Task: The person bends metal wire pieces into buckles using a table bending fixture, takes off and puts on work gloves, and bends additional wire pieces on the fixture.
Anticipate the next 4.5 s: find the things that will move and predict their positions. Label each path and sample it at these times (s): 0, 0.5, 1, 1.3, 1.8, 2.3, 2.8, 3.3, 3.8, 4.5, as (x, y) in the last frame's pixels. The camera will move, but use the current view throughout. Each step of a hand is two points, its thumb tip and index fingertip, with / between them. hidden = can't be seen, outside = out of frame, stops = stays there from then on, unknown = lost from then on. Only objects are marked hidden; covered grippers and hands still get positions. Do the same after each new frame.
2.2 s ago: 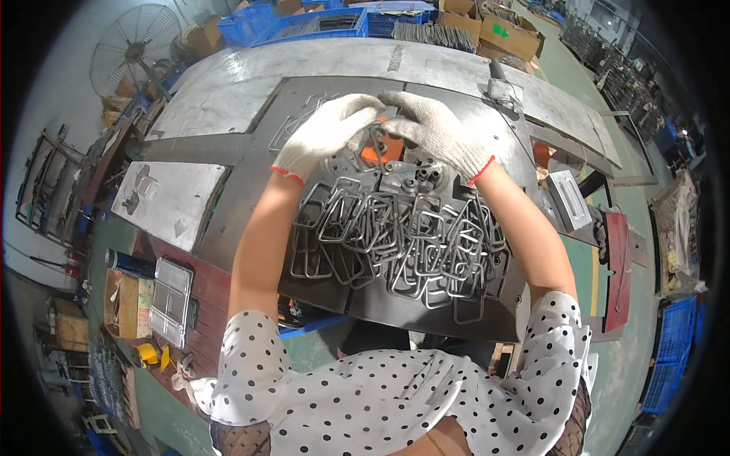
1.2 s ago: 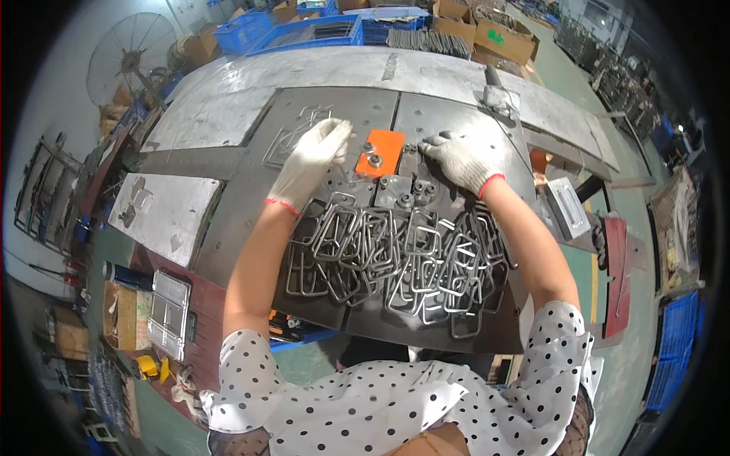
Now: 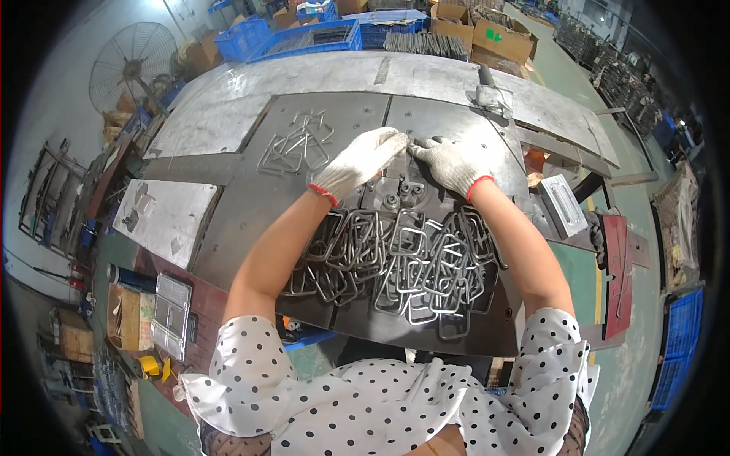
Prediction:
bent metal wire buckle: (400, 166) (403, 164) (404, 165) (407, 167) (390, 157) (272, 164) (280, 162) (278, 160) (284, 187) hidden
bent metal wire buckle: hidden hidden hidden hidden hidden hidden hidden hidden (286, 163) (286, 147)
left hand: (401, 142)/(401, 152) (405, 140)/(403, 152) (407, 140)/(405, 152) (410, 141)/(406, 150) (394, 127)/(393, 139) (263, 152)/(258, 138) (262, 148)/(259, 140) (259, 149)/(257, 143) (259, 171)/(265, 162) (278, 158)/(274, 149)
right hand: (424, 160)/(412, 149) (426, 158)/(413, 147) (430, 158)/(413, 147) (430, 159)/(414, 148) (430, 161)/(413, 147) (433, 163)/(415, 147) (432, 162)/(416, 146) (430, 161)/(415, 146) (432, 163)/(417, 144) (380, 144)/(401, 145)

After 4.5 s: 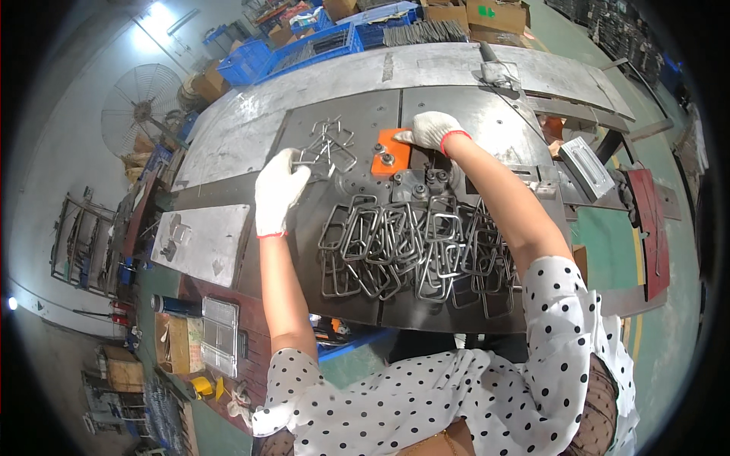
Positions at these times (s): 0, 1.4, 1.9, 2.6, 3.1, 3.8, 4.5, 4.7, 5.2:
bent metal wire buckle: (308, 158) (334, 135) (418, 148) (422, 157) (418, 161) (419, 161) (388, 155) (307, 165) (312, 171)
left hand: (302, 170)/(297, 162) (323, 160)/(320, 146) (322, 165)/(328, 166) (313, 157)/(326, 163) (419, 133)/(421, 145) (418, 132)/(419, 147) (390, 110)/(397, 118) (302, 130)/(303, 128) (327, 180)/(317, 179)
right hand: (397, 140)/(418, 137) (352, 129)/(351, 126) (403, 131)/(406, 125) (446, 149)/(433, 139) (445, 150)/(431, 140) (443, 152)/(429, 142) (449, 149)/(434, 139) (449, 148)/(432, 138) (454, 147)/(434, 136)

